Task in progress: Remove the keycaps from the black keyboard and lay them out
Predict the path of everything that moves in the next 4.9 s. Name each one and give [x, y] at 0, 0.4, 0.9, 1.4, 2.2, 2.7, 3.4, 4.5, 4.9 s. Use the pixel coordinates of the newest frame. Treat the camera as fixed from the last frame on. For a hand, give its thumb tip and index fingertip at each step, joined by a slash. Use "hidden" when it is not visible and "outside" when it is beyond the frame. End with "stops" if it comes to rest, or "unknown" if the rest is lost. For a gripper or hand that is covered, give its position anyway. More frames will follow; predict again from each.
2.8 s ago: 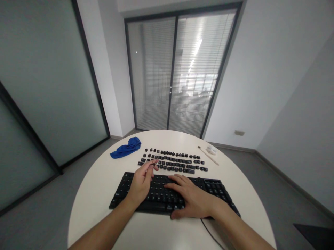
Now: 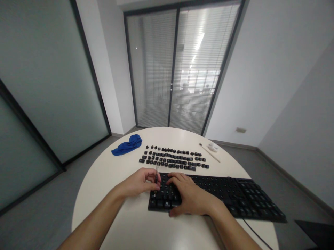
left hand: [159, 189]/[161, 184] [160, 192]/[160, 188] [159, 195]/[160, 192] [159, 197]/[158, 195] [160, 177]/[161, 180] [156, 170]/[155, 173] [158, 173]/[158, 184] [161, 189]/[158, 199] [161, 186]/[159, 196]
right hand: [173, 216]/[166, 186] [172, 216]/[167, 187] [173, 219]/[167, 187] [160, 211]/[161, 191] [156, 192]/[155, 190] [157, 192]/[155, 190] [161, 194]/[157, 195] [158, 206]/[158, 202] [157, 201]/[157, 200]

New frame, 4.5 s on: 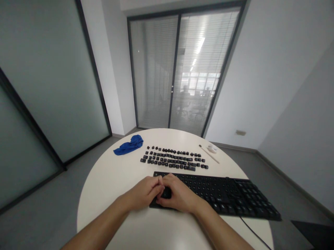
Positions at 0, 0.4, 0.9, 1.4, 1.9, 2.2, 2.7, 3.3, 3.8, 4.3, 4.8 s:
left hand: [162, 185]/[160, 194] [162, 182]/[161, 191] [163, 181]/[162, 190] [161, 178]/[160, 186] [164, 180]/[162, 187] [155, 171]/[155, 183] [157, 166]/[157, 179] [163, 180]/[160, 192] [157, 181]/[157, 192] [157, 177]/[158, 190] [155, 171]/[156, 184]
right hand: [159, 201]/[159, 197] [159, 197]/[159, 196] [157, 197]/[159, 195] [157, 193]/[156, 191] [157, 194]/[155, 191] [157, 198]/[156, 190] [165, 193]/[160, 189] [165, 194]/[163, 190] [165, 194]/[164, 190] [158, 194]/[157, 195] [159, 195]/[156, 193]

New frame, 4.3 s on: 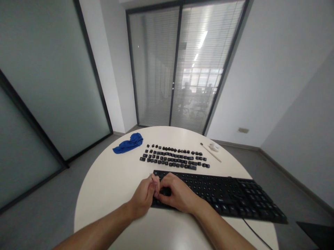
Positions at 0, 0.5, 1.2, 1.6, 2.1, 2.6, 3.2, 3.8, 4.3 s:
black binder clip: hidden [152, 182] [145, 179] [135, 170] [123, 168] [121, 166] [125, 165] [125, 166] [122, 164]
wide black keycap: hidden hidden [160, 184] [158, 179] [142, 167] [135, 163] [133, 166] [135, 166] [132, 165]
left hand: [155, 179]/[156, 192] [153, 172]/[154, 186] [145, 169]/[149, 180] [130, 158]/[135, 169] [116, 155]/[123, 166] [117, 154]/[121, 159] [121, 154]/[127, 160] [121, 154]/[128, 158] [118, 154]/[125, 157]
right hand: [157, 196]/[156, 197] [157, 197]/[155, 195] [158, 188]/[154, 184] [159, 183]/[158, 178] [146, 169]/[146, 166] [142, 163]/[141, 161] [141, 165]/[143, 162] [141, 170]/[139, 165] [138, 164]/[139, 164]

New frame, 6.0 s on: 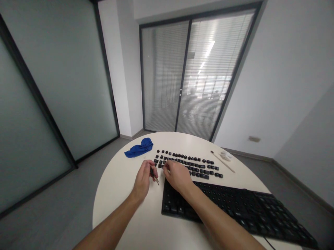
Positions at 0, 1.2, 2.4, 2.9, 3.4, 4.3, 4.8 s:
black binder clip: [152, 172] [181, 182] [173, 180] [180, 189] [178, 192] [176, 185] [174, 186]
left hand: [149, 163]/[154, 166] [181, 184]/[184, 176] [179, 182]/[178, 180] [186, 193]/[187, 193] [183, 197]/[183, 200] [182, 189]/[184, 190] [179, 189]/[181, 191]
right hand: [166, 167]/[166, 168] [190, 193]/[185, 180] [191, 197]/[186, 191] [193, 212]/[188, 199] [184, 209]/[183, 202] [184, 204]/[181, 196] [181, 196]/[176, 189]

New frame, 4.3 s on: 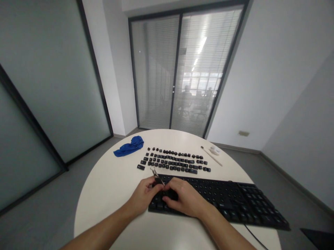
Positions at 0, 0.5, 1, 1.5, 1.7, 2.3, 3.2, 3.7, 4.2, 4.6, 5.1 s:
black binder clip: [158, 181] [156, 182] [154, 188] [152, 186] [150, 179] [135, 165] [133, 164] [137, 165] [157, 184] [173, 184] [168, 180]
small black keycap: hidden hidden [165, 186] [165, 184] [163, 179] [151, 170] [148, 169] stops
left hand: [164, 185]/[167, 185] [161, 185]/[163, 187] [159, 191]/[162, 194] [154, 191]/[154, 193] [151, 182]/[146, 188] [139, 166]/[137, 172] [138, 166]/[137, 170] [142, 167]/[139, 174] [162, 186]/[163, 189] [175, 191]/[173, 196] [170, 185]/[169, 190]
right hand: [166, 199]/[163, 192] [163, 191]/[159, 186] [162, 191]/[162, 184] [160, 189]/[161, 182] [158, 184]/[159, 178] [151, 174]/[147, 171] [148, 169]/[146, 167] [149, 169]/[148, 167] [173, 195]/[171, 191] [180, 207]/[175, 194] [179, 206]/[175, 195]

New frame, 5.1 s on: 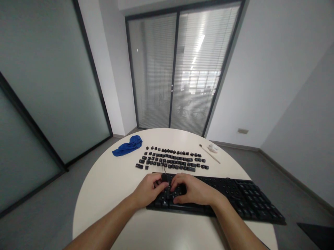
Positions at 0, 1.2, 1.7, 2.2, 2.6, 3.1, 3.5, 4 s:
black binder clip: [164, 178] [165, 186] [159, 177] [155, 176] [154, 178] [157, 187] [159, 193] [157, 194]
small black keycap: hidden hidden [164, 186] [165, 178] [164, 179] [164, 178] [165, 179] [167, 174]
left hand: [167, 183]/[166, 187] [168, 189]/[169, 194] [162, 179]/[163, 183] [161, 177]/[165, 178] [159, 180]/[164, 181] [159, 186]/[166, 186] [158, 189]/[166, 189] [156, 194]/[164, 193]
right hand: [175, 203]/[172, 193] [168, 202]/[169, 197] [166, 190]/[164, 187] [164, 181]/[160, 179] [163, 182]/[162, 176] [165, 180]/[162, 178] [164, 180]/[162, 177] [166, 175]/[164, 173]

